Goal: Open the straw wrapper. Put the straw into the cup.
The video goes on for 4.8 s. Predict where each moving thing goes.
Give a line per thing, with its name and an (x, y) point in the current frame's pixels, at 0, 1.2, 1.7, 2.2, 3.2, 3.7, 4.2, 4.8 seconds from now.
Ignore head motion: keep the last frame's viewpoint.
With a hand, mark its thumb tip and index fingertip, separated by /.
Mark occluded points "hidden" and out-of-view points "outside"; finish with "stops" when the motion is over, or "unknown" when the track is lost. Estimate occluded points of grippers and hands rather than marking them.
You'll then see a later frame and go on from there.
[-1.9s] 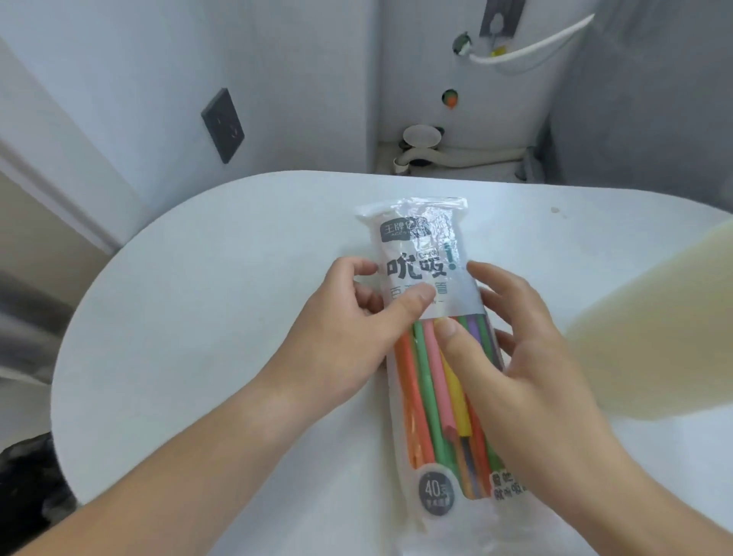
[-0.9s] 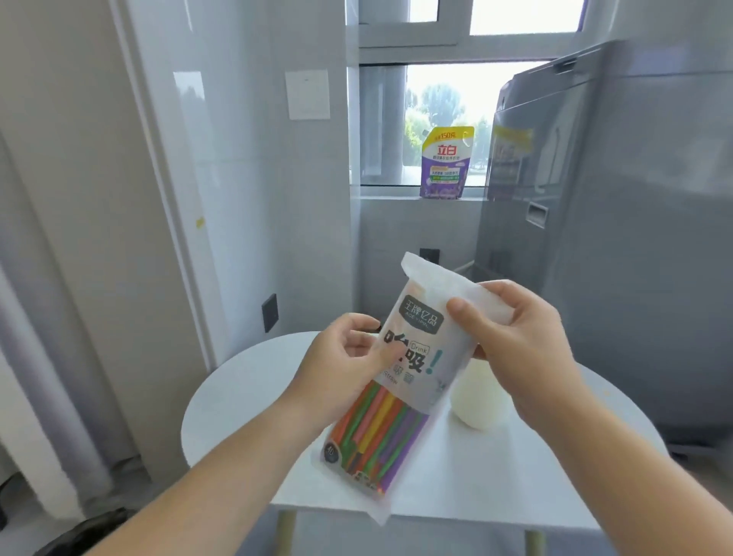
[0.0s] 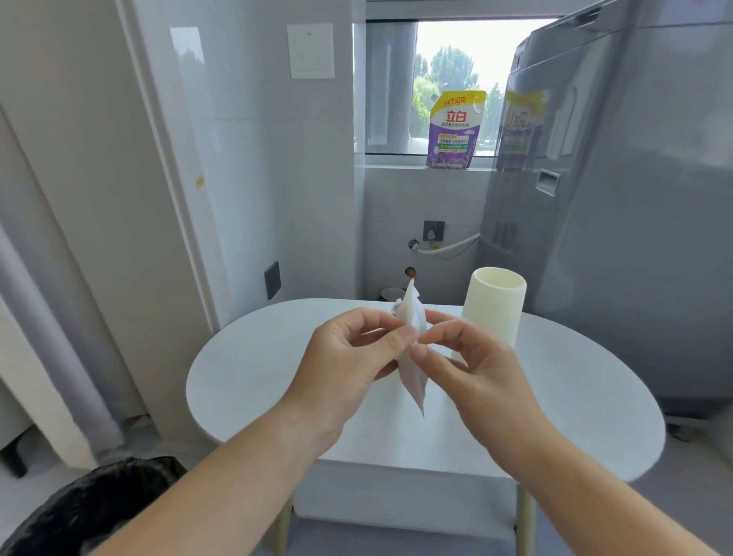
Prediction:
plastic bag of colorful straws: (411, 342) (410, 354) (414, 356) (411, 337) (363, 265) (314, 287) (318, 316) (305, 321)
bunch of pink, green, orange and blue straws: hidden hidden hidden hidden hidden hidden (449, 332) (463, 322)
left hand: (409, 333)/(405, 332) (408, 343)/(414, 351) (403, 348)/(403, 358) (381, 333)/(392, 374) (438, 311)/(423, 282) (384, 300)/(376, 288) (379, 306)/(372, 303) (365, 304)/(360, 304)
right hand: (418, 350)/(418, 349) (413, 354)/(418, 372) (427, 336)/(428, 328) (465, 317)/(445, 312) (454, 350)/(431, 337) (454, 329)/(443, 338) (467, 323)/(468, 335) (480, 308)/(479, 313)

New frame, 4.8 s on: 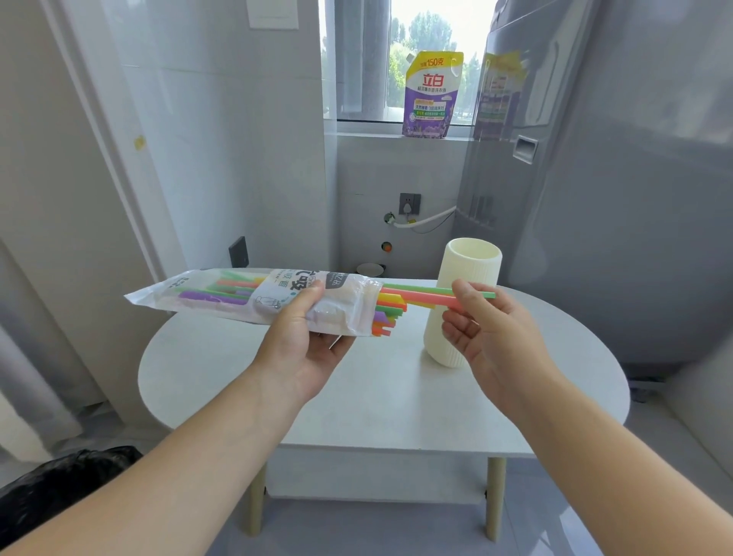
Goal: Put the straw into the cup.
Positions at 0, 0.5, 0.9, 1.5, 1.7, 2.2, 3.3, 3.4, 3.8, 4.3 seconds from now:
plastic bag of colorful straws: (263, 299) (269, 302) (260, 305) (240, 305) (231, 306) (229, 306) (306, 302) (304, 301) (305, 303) (291, 303)
bunch of pink, green, orange and blue straws: (435, 296) (446, 291) (453, 284) (470, 270) (476, 267) (494, 263) (617, 221) (610, 215) (550, 208) (491, 232)
left hand: (330, 279)/(327, 279) (332, 283)/(332, 283) (321, 281)/(329, 284) (301, 278)/(311, 282) (293, 277)/(300, 281) (292, 277)/(299, 279) (374, 289)/(373, 287) (374, 290)/(370, 287) (374, 291)/(365, 287) (356, 291)/(352, 288)
right hand: (453, 281)/(452, 286) (451, 275)/(445, 284) (476, 263)/(465, 272) (516, 247)/(505, 259) (527, 241)/(516, 255) (556, 240)/(547, 253) (673, 189)/(666, 206) (662, 181)/(652, 198) (570, 175)/(565, 197) (479, 215)/(496, 222)

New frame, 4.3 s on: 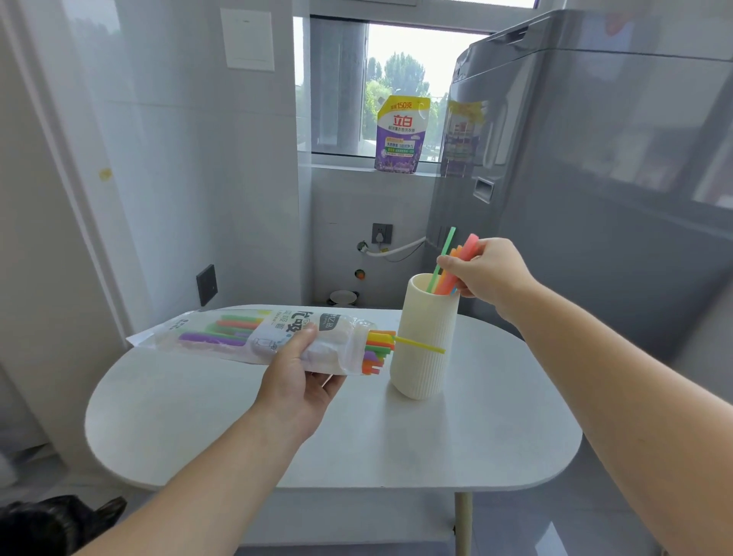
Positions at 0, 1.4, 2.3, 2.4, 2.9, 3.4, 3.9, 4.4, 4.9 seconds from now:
plastic bag of colorful straws: (254, 338) (265, 329) (250, 331) (249, 330) (262, 333) (237, 336) (233, 339) (233, 340) (242, 339)
bunch of yellow, orange and green straws: hidden (415, 348) (418, 336) (419, 335) (437, 339) (460, 298) (486, 292) (548, 263) (499, 245)
left hand: (320, 326)/(317, 322) (335, 325)/(329, 315) (321, 318)/(318, 308) (322, 316)/(317, 307) (333, 322)/(330, 313) (308, 316)/(305, 312) (307, 321)/(301, 316) (308, 323)/(300, 318) (314, 326)/(303, 320)
right hand: (437, 253)/(453, 260) (427, 336)/(426, 342) (439, 332)/(425, 334) (440, 330)/(425, 335) (428, 321)/(417, 319) (485, 275)/(471, 289) (526, 264)/(515, 277) (583, 230)/(572, 242) (506, 211)/(503, 240)

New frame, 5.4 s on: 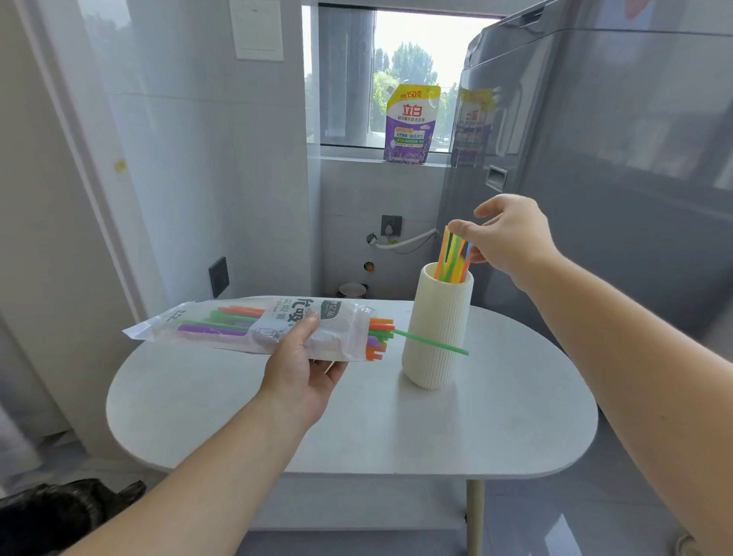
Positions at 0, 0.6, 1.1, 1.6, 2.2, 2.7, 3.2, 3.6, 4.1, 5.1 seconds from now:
plastic bag of colorful straws: (252, 327) (257, 326) (291, 311) (282, 317) (264, 316) (253, 317) (264, 324) (257, 324) (241, 329) (258, 327)
bunch of green and orange straws: hidden hidden (423, 355) (420, 345) (426, 336) (429, 321) (450, 314) (462, 299) (531, 260) (583, 235)
left hand: (323, 314)/(311, 308) (328, 312)/(323, 307) (361, 317)/(355, 303) (355, 315)/(345, 305) (338, 307)/(325, 299) (329, 302)/(320, 295) (340, 306)/(335, 300) (331, 306)/(327, 301) (315, 308)/(314, 303) (332, 311)/(325, 306)
right hand: (451, 218)/(474, 216) (476, 317)/(470, 345) (419, 342)/(421, 349) (429, 343)/(427, 347) (455, 335)/(447, 335) (433, 343)/(420, 340) (433, 301)/(425, 306) (468, 282)/(456, 290) (570, 235)/(556, 247) (594, 206)/(584, 221)

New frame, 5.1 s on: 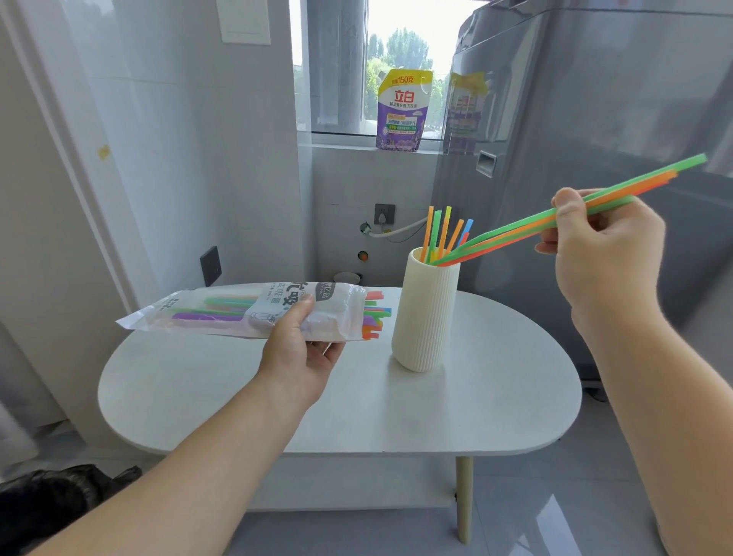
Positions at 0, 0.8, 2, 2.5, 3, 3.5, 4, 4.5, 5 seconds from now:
plastic bag of colorful straws: (246, 312) (257, 311) (274, 298) (272, 295) (268, 300) (260, 304) (248, 305) (257, 308) (258, 312)
bunch of green and orange straws: (564, 214) (443, 230) (439, 242) stops
bunch of pink, blue and green straws: hidden hidden (413, 325) (409, 330) (414, 326) (419, 324) (421, 315) (426, 310) (433, 296)
left hand: (319, 295)/(313, 291) (323, 298)/(314, 294) (344, 298)/(337, 286) (345, 299)/(337, 287) (342, 299)/(329, 288) (336, 301)/(326, 292) (323, 297)/(306, 288) (333, 298)/(323, 289) (333, 297)/(326, 290)
right hand: (572, 184)/(563, 199) (432, 192)/(453, 179) (425, 316)/(421, 321) (404, 327)/(407, 326) (418, 319)/(419, 321) (441, 313)/(437, 320) (470, 294)/(435, 316) (406, 299)/(397, 310) (430, 279)/(420, 290)

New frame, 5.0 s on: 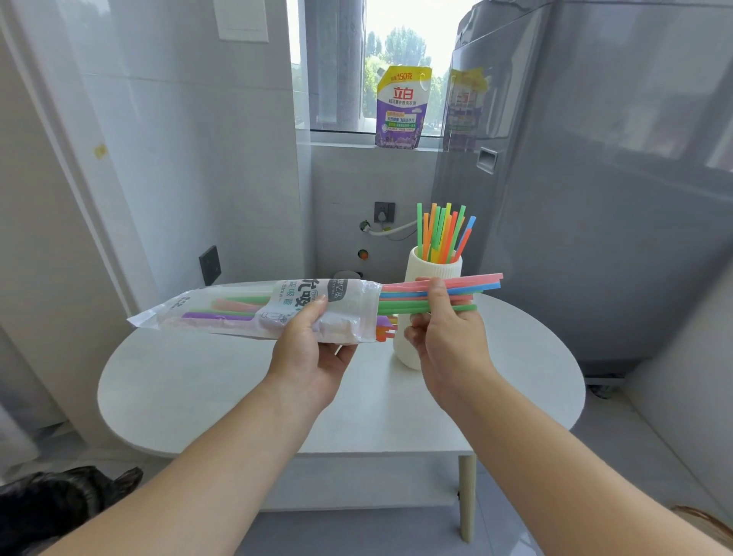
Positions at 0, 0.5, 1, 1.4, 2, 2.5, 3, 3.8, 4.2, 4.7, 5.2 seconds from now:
plastic bag of colorful straws: (259, 311) (255, 310) (231, 309) (218, 310) (224, 309) (229, 310) (229, 309) (229, 308) (231, 308) (232, 309) (237, 306)
bunch of pink, blue and green straws: (435, 293) (448, 290) (452, 280) (469, 273) (580, 217) (539, 193) (502, 166) (510, 165) (475, 186) (443, 235) (443, 236)
left hand: (334, 295)/(327, 288) (329, 293)/(322, 286) (308, 292)/(299, 283) (292, 289)/(291, 284) (301, 289)/(298, 284) (305, 292)/(300, 286) (304, 293)/(298, 286) (304, 292)/(300, 287) (305, 293)/(299, 286) stops
right hand: (432, 276)/(422, 287) (453, 271)/(444, 279) (483, 257)/(470, 267) (520, 248)/(508, 258) (624, 180)/(604, 192) (561, 151)/(552, 172) (513, 112)/(520, 134) (526, 113)/(533, 139) (471, 151)/(480, 167) (445, 194)/(459, 190) (453, 244)/(450, 276)

